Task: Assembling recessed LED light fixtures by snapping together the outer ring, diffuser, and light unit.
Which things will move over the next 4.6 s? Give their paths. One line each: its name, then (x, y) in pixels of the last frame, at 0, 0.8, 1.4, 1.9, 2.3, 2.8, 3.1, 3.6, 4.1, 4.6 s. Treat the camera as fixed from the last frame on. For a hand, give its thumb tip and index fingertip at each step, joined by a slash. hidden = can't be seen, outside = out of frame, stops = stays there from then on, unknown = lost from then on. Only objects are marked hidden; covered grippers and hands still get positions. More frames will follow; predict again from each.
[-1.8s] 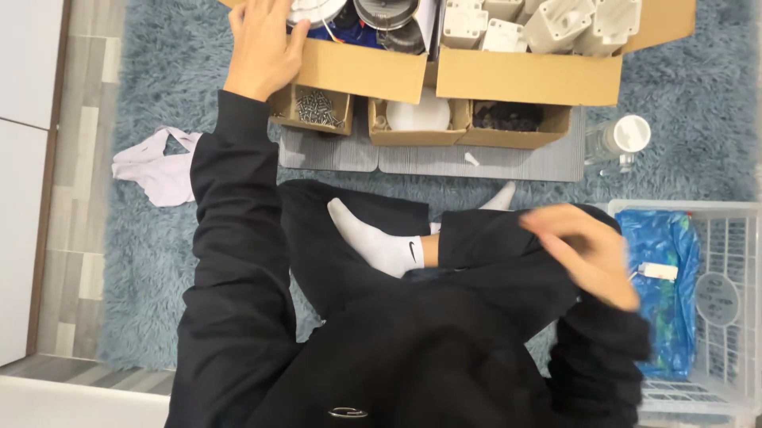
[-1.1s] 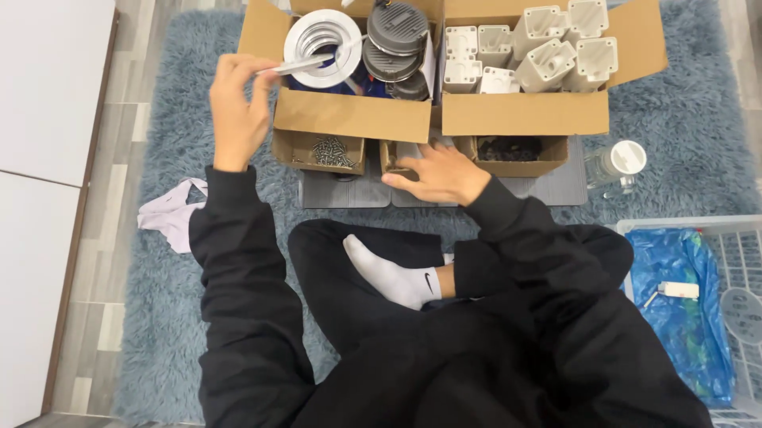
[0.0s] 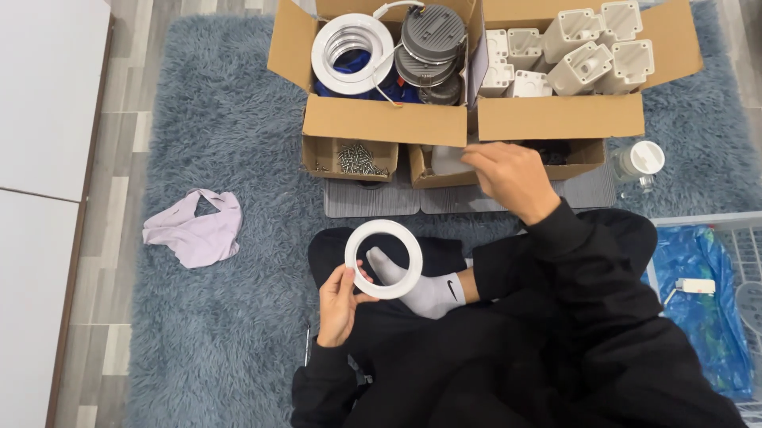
white outer ring: (383, 259) (511, 138) (531, 118) stops
frosted diffuser disc: (452, 159) (657, 175) (658, 179) (608, 119) (562, 113) (552, 118) (565, 117) (577, 118) (602, 121) (602, 121)
left hand: (349, 268)/(361, 260) (476, 146)/(472, 137) (523, 163)/(489, 126) (494, 196)/(491, 174) (429, 252)/(427, 244) (431, 249)/(429, 247) (431, 249)/(427, 248) (438, 252)/(437, 248) (465, 104)/(466, 89) (448, 47)/outside
right hand: (478, 156)/(465, 156) (627, 182)/(638, 177) (616, 187)/(623, 175) (584, 124)/(595, 109) (562, 109)/(568, 93) (542, 117)/(560, 98) (530, 118)/(560, 96) (528, 131)/(548, 122) (577, 167)/(590, 153) (605, 225)/(613, 221)

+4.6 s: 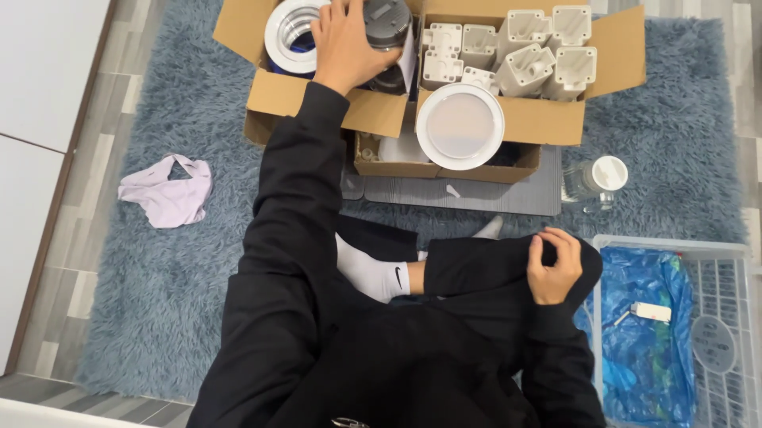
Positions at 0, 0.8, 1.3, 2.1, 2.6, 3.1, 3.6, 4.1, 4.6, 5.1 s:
gray ribbed LED light unit: (383, 18) (347, 30) (415, 178) (443, 186) (454, 143) (460, 115) (455, 117) (456, 118) (456, 119) (463, 121)
left hand: (396, 47)/outside (387, 56)/(317, 5) (443, 208)/(389, 174) (421, 195)/(421, 153) (435, 150)/(434, 114) (444, 129)/(441, 89) (440, 126)/(438, 93) (441, 122)/(439, 93) (439, 125)/(417, 108) (454, 153)/(472, 95)
right hand: (535, 239)/(541, 235) (519, 233)/(523, 229) (451, 223)/(459, 184) (472, 193)/(480, 169) (472, 149)/(489, 124) (478, 124)/(489, 103) (469, 124)/(480, 107) stops

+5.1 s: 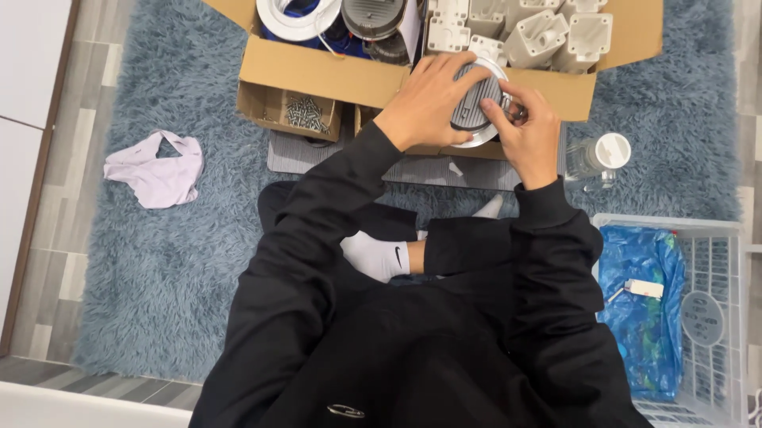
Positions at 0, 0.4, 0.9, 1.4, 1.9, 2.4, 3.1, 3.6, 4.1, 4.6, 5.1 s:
white outer ring: (472, 102) (473, 101) (495, 184) (468, 227) (456, 226) (445, 231) (584, 231) (687, 271) (669, 263) stops
frosted diffuser disc: hidden hidden hidden hidden hidden hidden (584, 231) (686, 271) (669, 263) stops
gray ribbed LED light unit: (474, 100) (475, 98) (465, 178) (443, 228) (438, 229) (429, 234) hidden hidden hidden hidden hidden
left hand: (463, 133)/(486, 72) (461, 132)/(482, 78) (465, 220)/(478, 146) (450, 272)/(462, 199) (449, 270)/(453, 201) (439, 271)/(442, 202) (416, 254)/(426, 227) (376, 231)/(373, 218) (376, 228)/(370, 216) stops
right hand: (485, 106)/(498, 89) (484, 105)/(499, 93) (454, 243)/(519, 136) (445, 280)/(487, 167) (447, 265)/(467, 168) (449, 254)/(451, 175) (604, 235)/(605, 220) (684, 288)/(687, 284) (665, 272)/(665, 271) (668, 274)/(711, 281) (653, 225)/(683, 211)

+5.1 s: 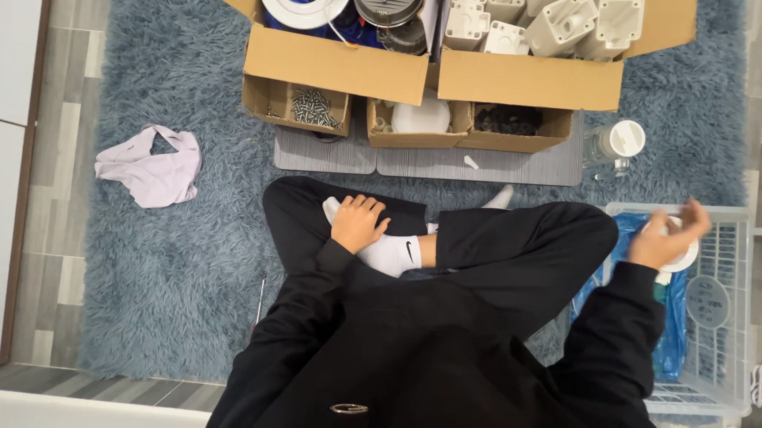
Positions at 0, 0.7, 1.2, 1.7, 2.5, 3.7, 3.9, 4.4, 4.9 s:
white outer ring: (305, 6) (305, 6) (295, 7) (375, 35) (496, 78) stops
frosted diffuser disc: (420, 118) (420, 118) (420, 118) (420, 118) (420, 118) (420, 118) (420, 118) (420, 118) (437, 118)
small cardboard box of diffusers: (418, 124) (418, 124) (418, 124) (418, 124) (418, 124) (442, 128) (451, 130) (477, 127) (477, 127)
left hand: (385, 217)/(379, 205) (389, 220)/(383, 207) (387, 222)/(383, 211) (388, 222)/(385, 214) (380, 210)/(372, 203) (437, 144)/(452, 139) (444, 154)/(449, 157) (470, 143)/(428, 117) (458, 132)/(424, 102)
right hand: (659, 213)/(690, 201) (379, 102)/(372, 75) (276, 27)/outside unknown

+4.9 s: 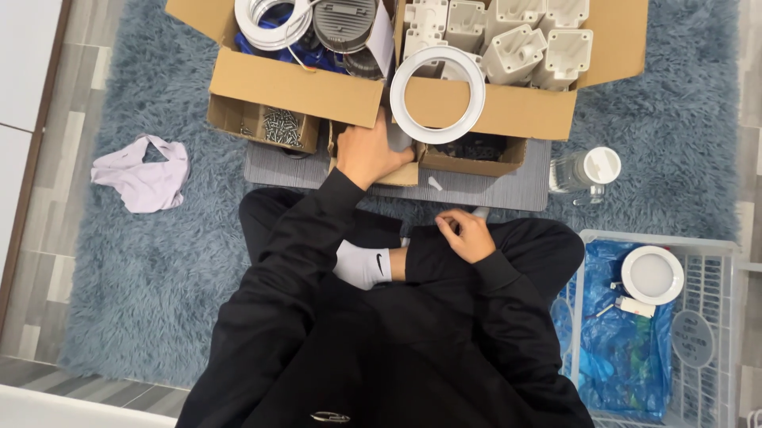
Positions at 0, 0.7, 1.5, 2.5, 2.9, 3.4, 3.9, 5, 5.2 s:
frosted diffuser disc: (398, 136) (387, 153) (449, 93) (445, 97) (438, 89) stops
gray ribbed LED light unit: (345, 19) (345, 19) (345, 19) (345, 19) (345, 19) (338, 19) (329, 18) (401, 185) (422, 170)
left hand: (415, 149)/(383, 120) (414, 181)/(389, 131) (459, 115)/(451, 71) (446, 123)/(457, 86) (439, 111)/(449, 83) unknown
right hand: (439, 221)/(438, 219) (437, 226)/(439, 222) (436, 228)/(437, 222) (435, 228)/(437, 222) (436, 228)/(438, 222) (435, 227)/(437, 222) (434, 227)/(437, 222) (416, 225)/(437, 201) (438, 202)/(459, 170)

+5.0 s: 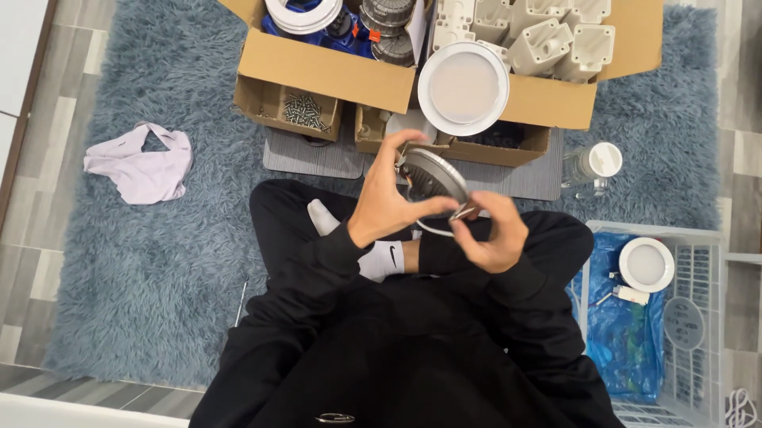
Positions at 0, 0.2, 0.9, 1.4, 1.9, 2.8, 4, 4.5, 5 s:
white outer ring: (463, 89) (463, 89) (463, 89) (463, 89) (463, 89) (463, 89) (477, 87) (481, 88) (487, 86)
gray ribbed LED light unit: (433, 177) (457, 162) (472, 106) (476, 80) (471, 84) (471, 81) (482, 85) (491, 89) (494, 89)
left hand: (458, 208)/(421, 131) (446, 168)/(430, 119) (465, 116)/(467, 74) (464, 86)/(466, 52) (460, 95)/(455, 61) (458, 93)/(452, 60) (450, 120)/(489, 72) (451, 118)/(495, 65) (455, 115)/(499, 66)
right hand: (449, 215)/(474, 191) (478, 190)/(500, 160) (486, 127)/(506, 91) (500, 89)/(507, 69) (493, 89)/(500, 71) (485, 90)/(494, 71) (485, 90)/(498, 72) (488, 88)/(502, 71) (490, 88)/(507, 75)

